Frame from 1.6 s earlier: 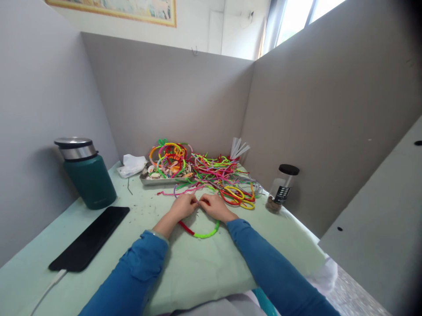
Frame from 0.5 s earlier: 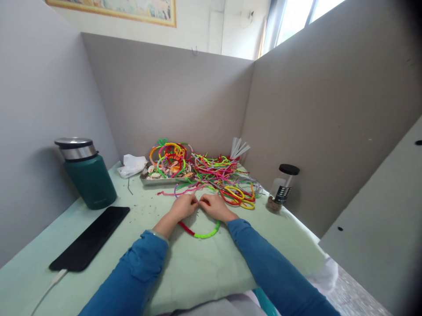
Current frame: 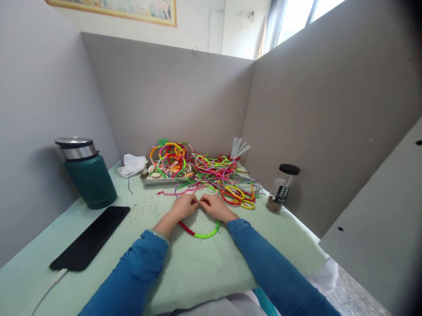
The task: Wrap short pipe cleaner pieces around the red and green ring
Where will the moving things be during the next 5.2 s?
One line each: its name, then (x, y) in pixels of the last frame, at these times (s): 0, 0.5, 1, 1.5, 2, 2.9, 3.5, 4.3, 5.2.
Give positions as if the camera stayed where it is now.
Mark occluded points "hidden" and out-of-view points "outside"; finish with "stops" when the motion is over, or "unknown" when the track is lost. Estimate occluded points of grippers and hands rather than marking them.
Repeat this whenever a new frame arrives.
purple pipe cleaner: (183, 195) (183, 195) (184, 193) (182, 195) (182, 196) (198, 206) stops

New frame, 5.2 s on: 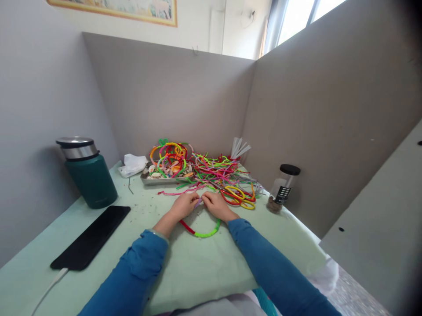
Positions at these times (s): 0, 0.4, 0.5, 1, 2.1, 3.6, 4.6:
purple pipe cleaner: (200, 204) (200, 203) (200, 203) (195, 202) (185, 194) (186, 190) (193, 197)

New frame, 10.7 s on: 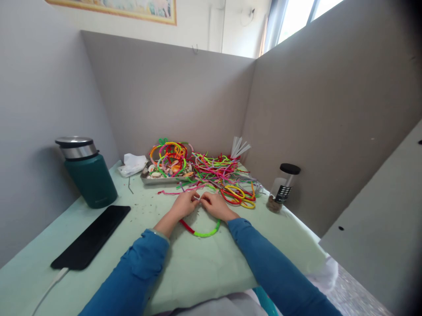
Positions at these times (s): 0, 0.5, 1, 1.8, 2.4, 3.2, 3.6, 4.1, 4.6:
purple pipe cleaner: (193, 196) (184, 193) (184, 193) (179, 195) (175, 199) (173, 200) stops

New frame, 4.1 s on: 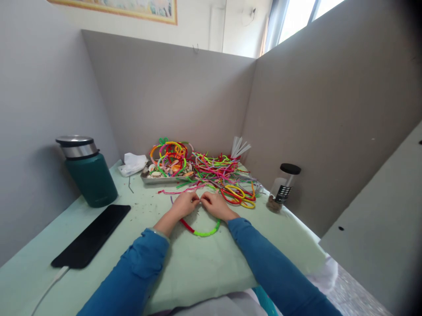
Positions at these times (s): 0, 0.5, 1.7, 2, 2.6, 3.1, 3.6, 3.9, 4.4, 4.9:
purple pipe cleaner: (172, 201) (172, 201) (171, 203) (171, 203) (173, 203) (173, 203) (197, 203) (196, 203) (197, 208) (195, 208)

